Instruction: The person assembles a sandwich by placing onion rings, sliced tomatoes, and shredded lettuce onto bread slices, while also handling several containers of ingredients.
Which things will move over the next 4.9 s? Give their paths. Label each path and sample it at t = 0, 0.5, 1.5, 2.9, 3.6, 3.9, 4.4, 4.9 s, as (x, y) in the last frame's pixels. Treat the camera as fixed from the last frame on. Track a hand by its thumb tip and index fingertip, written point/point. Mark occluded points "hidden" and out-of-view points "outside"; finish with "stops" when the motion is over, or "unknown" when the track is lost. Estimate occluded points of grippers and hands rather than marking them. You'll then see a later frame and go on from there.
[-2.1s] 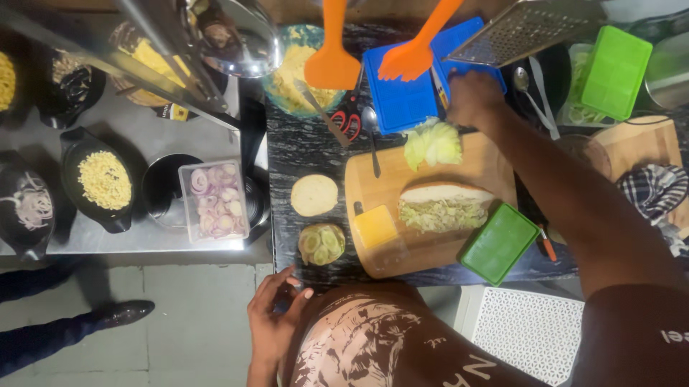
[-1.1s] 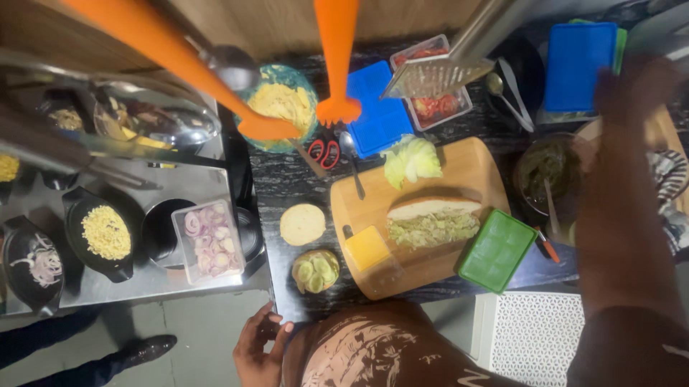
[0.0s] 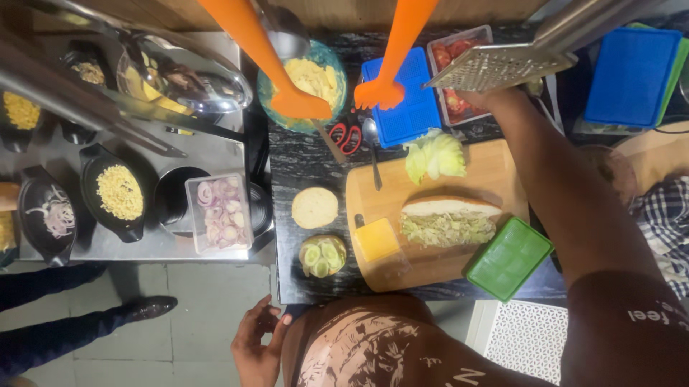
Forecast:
tomato slice: hidden hidden hidden (466, 93) (330, 259) (331, 256) (329, 264) (330, 251)
left hand: (288, 319)/(269, 298) (287, 318)/(268, 297) (279, 318)/(261, 298) (270, 322)/(254, 302) (290, 288)/(284, 277) (308, 278)/(307, 268) stops
right hand: (447, 81)/(448, 63) (477, 78)/(482, 56) (481, 63)/(486, 49) (461, 100)/(466, 93) (334, 260)/(332, 252) (334, 252)/(337, 246) (329, 262)/(329, 256) (350, 251)/(349, 240)

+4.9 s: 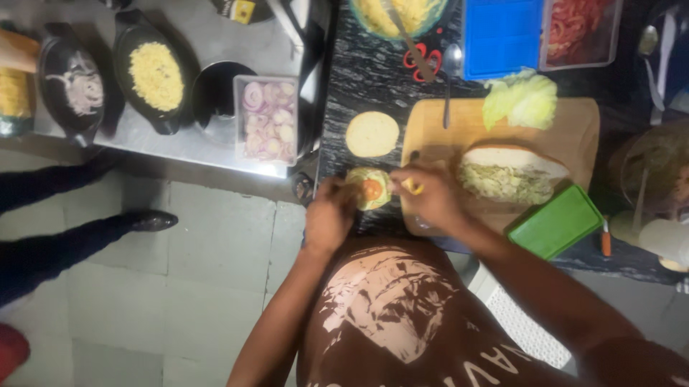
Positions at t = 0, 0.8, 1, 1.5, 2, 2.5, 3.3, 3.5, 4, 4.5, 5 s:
blue plastic lid: (503, 35) (503, 35) (503, 35) (503, 35) (503, 35) (492, 18) outside (614, 2) outside stops
tomato slice: hidden hidden hidden (350, 194) (351, 198) (356, 189) (364, 171) stops
left hand: (350, 199)/(352, 189) (301, 199)/(295, 189) (304, 199)/(298, 186) (339, 200)/(340, 189) (347, 205)/(351, 191) (371, 181)/(376, 169) (345, 194)/(340, 174) (326, 206)/(319, 186) (307, 230)/(296, 214) (302, 240)/(290, 221) (285, 208)/(303, 199)
right hand: (398, 180)/(398, 170) (570, 21)/(583, 3) (570, 25)/(583, 4) (361, 185)/(360, 177) (369, 199)/(370, 177) (456, 78)/(473, 9) (626, 25)/outside (619, 25)/outside (503, 6)/outside outside outside

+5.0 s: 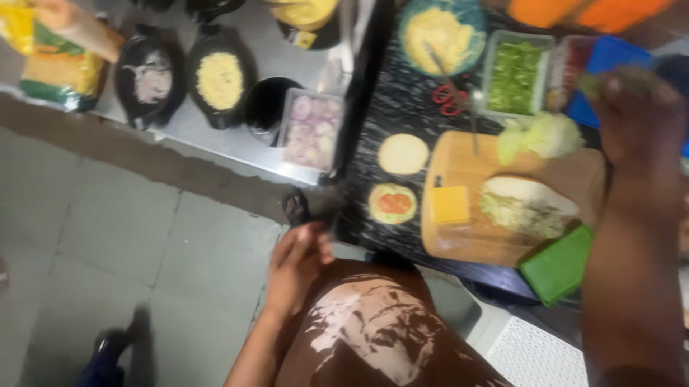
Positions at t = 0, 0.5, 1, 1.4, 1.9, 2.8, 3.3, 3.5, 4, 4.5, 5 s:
bunch of shredded greens: (603, 82) (309, 160) (178, 134) (190, 132) (187, 134) (184, 129) (178, 127) (180, 129) (179, 125) (161, 121) (178, 100)
left hand: (308, 231)/(324, 226) (287, 146)/(314, 155) (155, 117)/(185, 132) (166, 121)/(185, 131) (175, 120)/(192, 125) (165, 135)/(170, 124) (162, 126)/(168, 120) (165, 123)/(174, 123) (151, 131)/(160, 126) (137, 122)/(134, 112) (153, 119)/(155, 123)
right hand: (599, 91)/(605, 77) (290, 177)/(288, 163) (147, 137)/(125, 123) (171, 136)/(169, 134) (151, 130)/(147, 127) (170, 123)/(155, 121) (151, 133)/(140, 118) (163, 125)/(147, 120) (162, 118)/(164, 118) (152, 104)/(146, 103) (205, 175)/(202, 165)

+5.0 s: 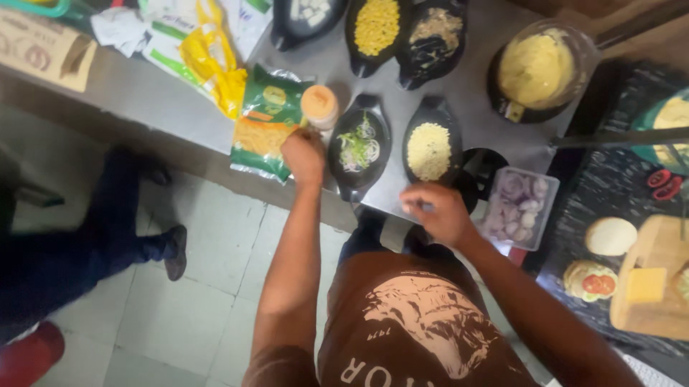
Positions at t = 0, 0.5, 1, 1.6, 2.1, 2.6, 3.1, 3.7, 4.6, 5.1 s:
bunch of shredded greens: hidden hidden hidden hidden hidden hidden outside (396, 161) (361, 157) (355, 161)
left hand: (312, 131)/(310, 135) (317, 123)/(301, 127) (321, 140)/(313, 138) (346, 159)/(339, 147) (366, 171)/(354, 159) (405, 159)/(387, 139) (417, 161)/(413, 159) (383, 170)/(388, 161) (348, 170)/(352, 166) (353, 162)/(349, 163)
right hand: (407, 206)/(402, 195) (478, 241)/(477, 230) (522, 242)/(522, 231) outside outside outside outside (400, 162)/(395, 152) (357, 167)/(356, 168) (359, 177)/(363, 172)

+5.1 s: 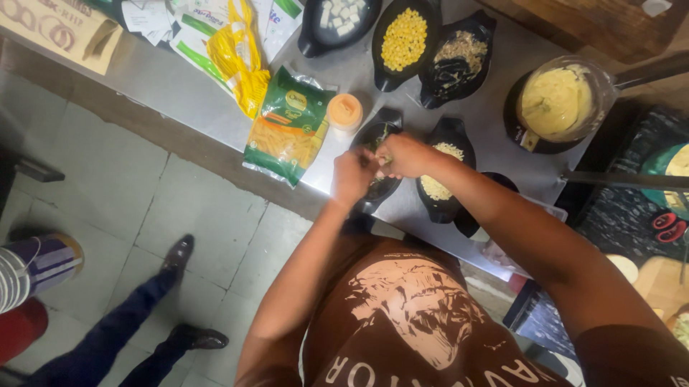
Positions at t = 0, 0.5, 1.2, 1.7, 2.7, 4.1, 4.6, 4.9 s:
bunch of shredded greens: (380, 157) (377, 154) (379, 154) (377, 143) (377, 143) hidden (376, 148) (375, 154)
left hand: (378, 158)/(373, 159) (369, 160)/(369, 161) (364, 164)/(369, 153) (359, 159)/(365, 138) (362, 159)/(366, 152) (390, 138)/(390, 127) (370, 158)/(370, 156) (346, 163)/(350, 157)
right hand: (382, 174)/(386, 169) (399, 154)/(382, 150) (397, 152)/(384, 142) (397, 156)/(390, 148) (399, 127)/(391, 120) (397, 121)/(393, 112) (387, 144)/(385, 138) (383, 155)/(373, 144)

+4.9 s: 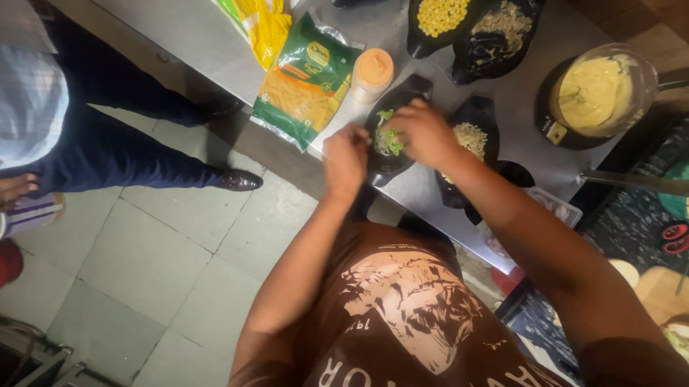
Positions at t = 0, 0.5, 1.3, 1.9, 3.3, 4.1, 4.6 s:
left hand: (359, 139)/(365, 133) (379, 143)/(380, 120) (388, 129)/(387, 124) (391, 131)/(388, 125) (363, 147)/(377, 133) (373, 143)/(378, 137) (391, 140)/(391, 136)
right hand: (396, 138)/(388, 126) (403, 130)/(393, 124) (404, 123)/(397, 122) (399, 128)/(395, 125) (398, 136)/(394, 118) (401, 149)/(398, 137) (397, 144)/(397, 138)

